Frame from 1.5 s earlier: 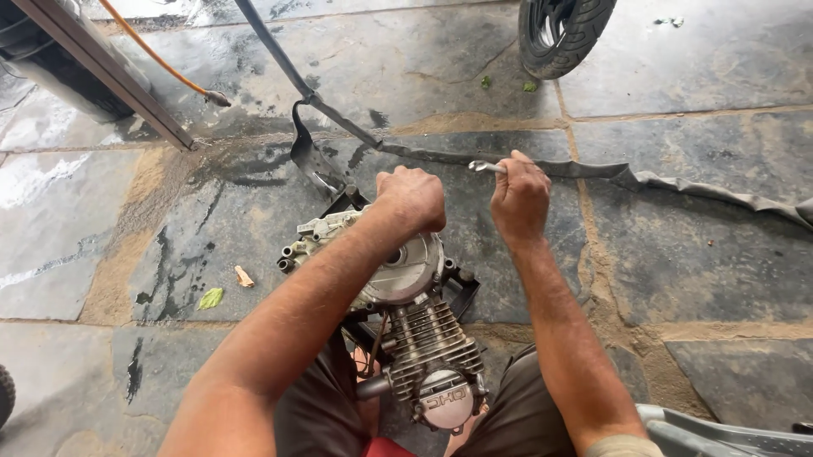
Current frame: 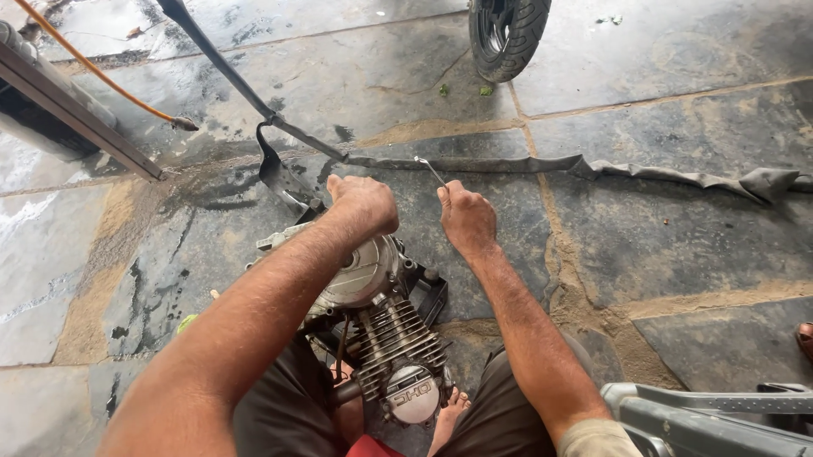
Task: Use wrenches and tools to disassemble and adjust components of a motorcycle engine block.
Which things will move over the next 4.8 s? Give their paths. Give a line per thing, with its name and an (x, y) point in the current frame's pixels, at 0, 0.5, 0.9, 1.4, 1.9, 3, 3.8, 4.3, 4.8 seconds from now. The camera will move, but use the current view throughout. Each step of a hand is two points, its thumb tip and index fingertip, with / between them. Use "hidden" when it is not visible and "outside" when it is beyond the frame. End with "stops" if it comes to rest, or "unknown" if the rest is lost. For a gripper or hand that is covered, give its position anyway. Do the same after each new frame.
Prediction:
silver ring wrench: (441, 180) (442, 185) (443, 186) (459, 196) (435, 228) (413, 204) (403, 227) (396, 185) (407, 176)
left hand: (379, 223)/(370, 222) (380, 230)/(365, 227) (374, 224)/(360, 217) (365, 224)/(353, 224) (368, 221)/(362, 221) (359, 212)/(352, 217) (364, 199)/(367, 190) (358, 205)/(366, 195) (375, 203)/(367, 204)
right hand: (441, 189)/(448, 197) (444, 194)/(452, 196) (450, 197)/(452, 202) (458, 205)/(456, 196) (428, 231)/(431, 231) (404, 213)/(403, 210) (401, 228)/(398, 222) (395, 180)/(390, 190) (407, 147)/(400, 139)

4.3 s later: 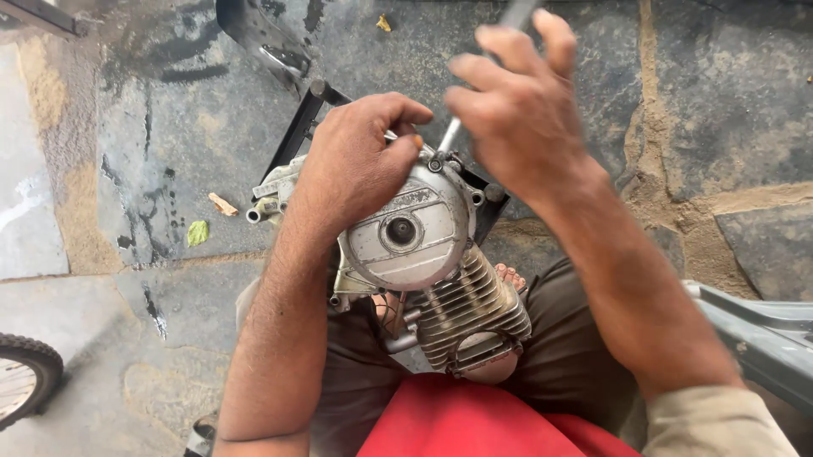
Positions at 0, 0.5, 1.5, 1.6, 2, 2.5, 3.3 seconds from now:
silver ring wrench: (473, 99) (494, 82) (542, 44) (547, 41) (555, 44) (554, 130) (511, 179)
left hand: (414, 147)/(424, 124) (447, 148)/(429, 143) (453, 167)/(438, 100) (452, 157)/(442, 99) (451, 164)/(434, 101) (408, 154)/(405, 112) (425, 153)/(415, 151)
right hand: (472, 90)/(460, 106) (508, 28)/(496, 12) (538, 71)/(543, 47) (542, 71)/(548, 51) (551, 66)/(556, 45) (531, 152)/(510, 122) (498, 198)/(475, 149)

